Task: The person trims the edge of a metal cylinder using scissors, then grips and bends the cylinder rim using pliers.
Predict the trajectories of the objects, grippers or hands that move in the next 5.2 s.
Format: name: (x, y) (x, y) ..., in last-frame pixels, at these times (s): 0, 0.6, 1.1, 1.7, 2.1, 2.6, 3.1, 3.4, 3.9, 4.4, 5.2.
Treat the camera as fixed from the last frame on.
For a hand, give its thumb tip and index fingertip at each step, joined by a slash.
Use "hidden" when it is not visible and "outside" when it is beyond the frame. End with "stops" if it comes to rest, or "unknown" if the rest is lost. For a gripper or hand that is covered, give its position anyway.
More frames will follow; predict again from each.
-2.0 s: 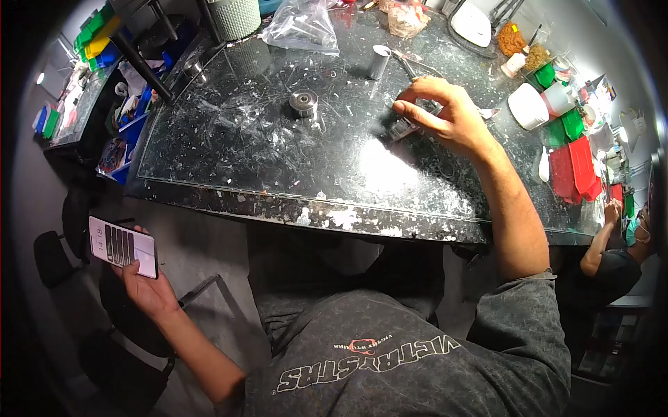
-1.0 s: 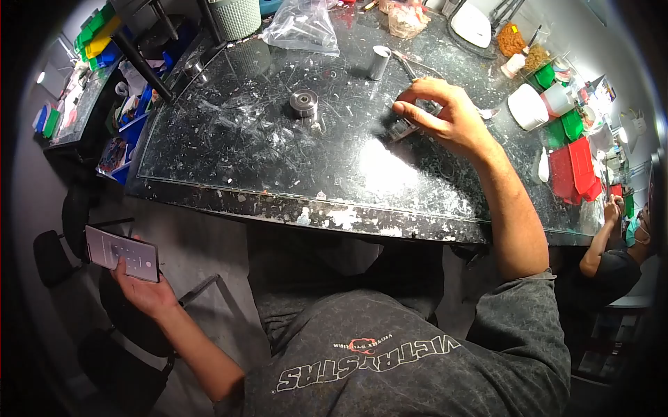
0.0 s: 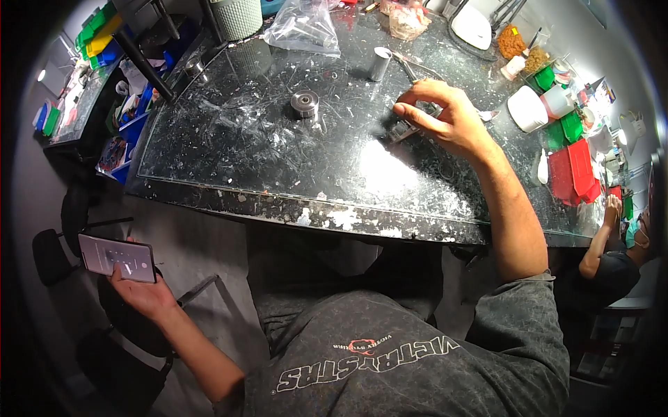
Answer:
smartphone: (117, 259) (116, 260) (117, 259) (119, 261) (132, 259) (135, 266) stops
left hand: (117, 261)/(110, 243) (119, 258)/(106, 248) (114, 261)/(106, 245) (107, 270)/(107, 246) (110, 268)/(113, 245) (108, 270)/(114, 252) (105, 276)/(112, 255) stops

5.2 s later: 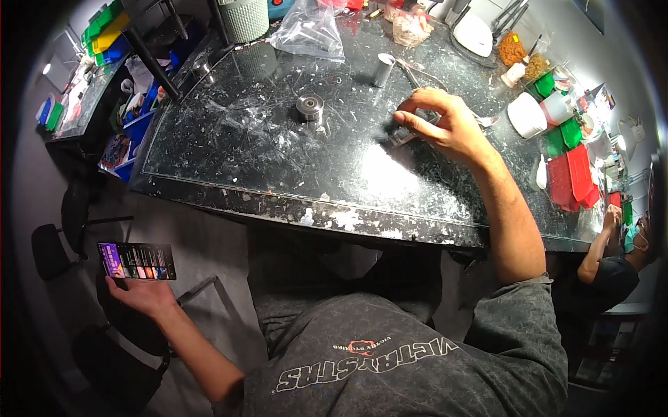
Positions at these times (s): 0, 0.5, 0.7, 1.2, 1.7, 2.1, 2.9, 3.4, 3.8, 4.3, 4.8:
smartphone: (137, 261) (128, 261) (130, 262) (135, 270) (139, 273) (137, 275) (135, 276) (133, 276) (130, 272) (123, 261) (124, 264)
left hand: (107, 274)/(116, 248) (105, 268)/(115, 224) (111, 264)/(111, 219) (108, 262)/(97, 224) (109, 269)/(112, 236) (109, 276)/(112, 238) (107, 282)/(109, 243) (106, 283)/(108, 243) (101, 279)/(105, 235) (91, 269)/(103, 222) (92, 273)/(98, 227)

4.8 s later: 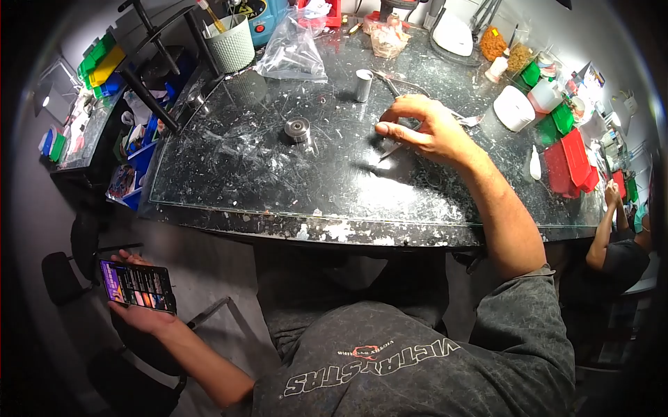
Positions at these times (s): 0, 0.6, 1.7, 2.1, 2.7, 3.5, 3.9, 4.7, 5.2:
smartphone: (138, 286) (113, 242) (104, 306) (94, 305) (96, 265) (123, 143) (124, 144) (122, 154) (128, 157)
left hand: (107, 295)/(112, 252) (96, 235)/(99, 204) (92, 306)/(93, 290) (83, 307)/(82, 290) (86, 261)/(87, 245) (116, 141)/(131, 147) (120, 142)/(139, 149) (132, 157)/(132, 161) (123, 155)/(126, 155)
right hand: (380, 129)/(389, 125) (400, 103)/(405, 100) unknown

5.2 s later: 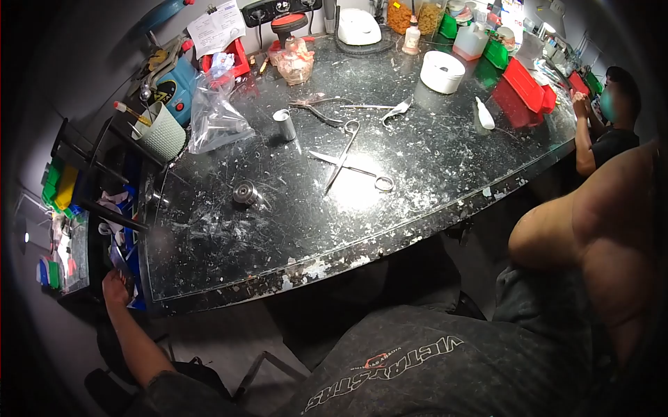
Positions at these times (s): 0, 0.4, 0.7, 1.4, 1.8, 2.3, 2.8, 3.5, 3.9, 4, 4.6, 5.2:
smartphone: (119, 265) (97, 287) (78, 302) (63, 299) (76, 328) (73, 328) (98, 291) (116, 82) (121, 82) (122, 81) (125, 67) hidden
left hand: (114, 265)/(117, 264) (90, 281)/(93, 271) (74, 307)/(77, 297) (52, 299)/(58, 278) (61, 325)/(67, 303) (54, 330)/(59, 305) (59, 280)/(91, 247) (109, 59)/(127, 63) (106, 63)/(114, 72) (108, 64)/(116, 73) (122, 50)/(126, 60) unknown

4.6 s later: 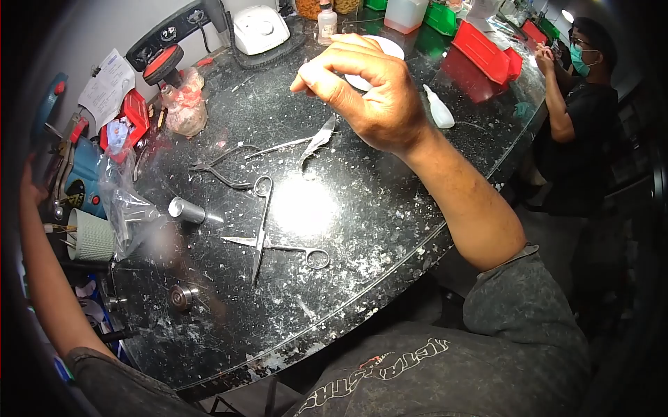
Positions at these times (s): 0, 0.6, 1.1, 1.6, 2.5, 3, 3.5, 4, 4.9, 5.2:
small metal cylinder: (187, 211) (187, 211) (187, 211) (187, 211) (187, 211) (187, 211) (187, 211) (187, 211) (181, 208) (148, 211)
right hand: (309, 78)/(309, 83) (311, 69)/(304, 70) (363, 64)/(323, 54) (497, 36)/(478, 6) (306, 89)/(286, 96) (291, 107)/(280, 111) (286, 114)/(278, 119) (280, 123)/(275, 122) (240, 164)/(244, 145) (253, 243)/(249, 209)

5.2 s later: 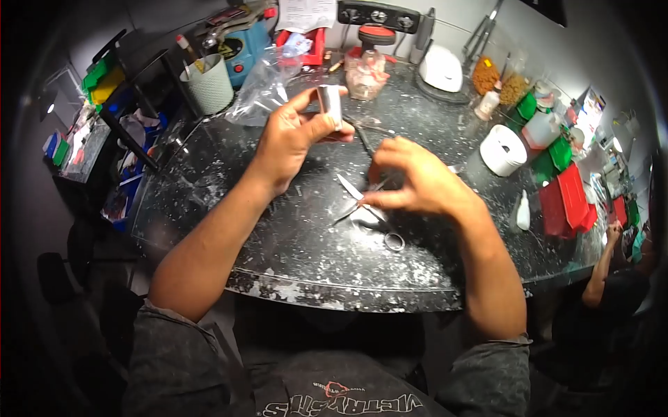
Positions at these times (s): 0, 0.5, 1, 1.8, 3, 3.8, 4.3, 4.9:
small metal cylinder: (330, 106) (291, 126) (288, 121) (302, 129) (300, 137) (303, 126) (302, 123) (309, 130)
steel scissors: (361, 201) (371, 195) (375, 188) (380, 185) (336, 151) (365, 129) (359, 134) (360, 137)
left hand: (335, 108)/(342, 99) (287, 101)/(301, 116) (291, 98)/(291, 113) (285, 99)/(309, 119) (328, 121)/(336, 132) (302, 109)/(318, 119) (303, 114)/(307, 129) (308, 114)/(321, 130)
right hand: (370, 193)/(383, 172) (380, 205)/(385, 181) (385, 199)/(387, 182) (392, 197)/(394, 179) (366, 187)/(351, 151) (356, 183)/(380, 152) (350, 195)/(372, 149) (352, 197)/(374, 164)

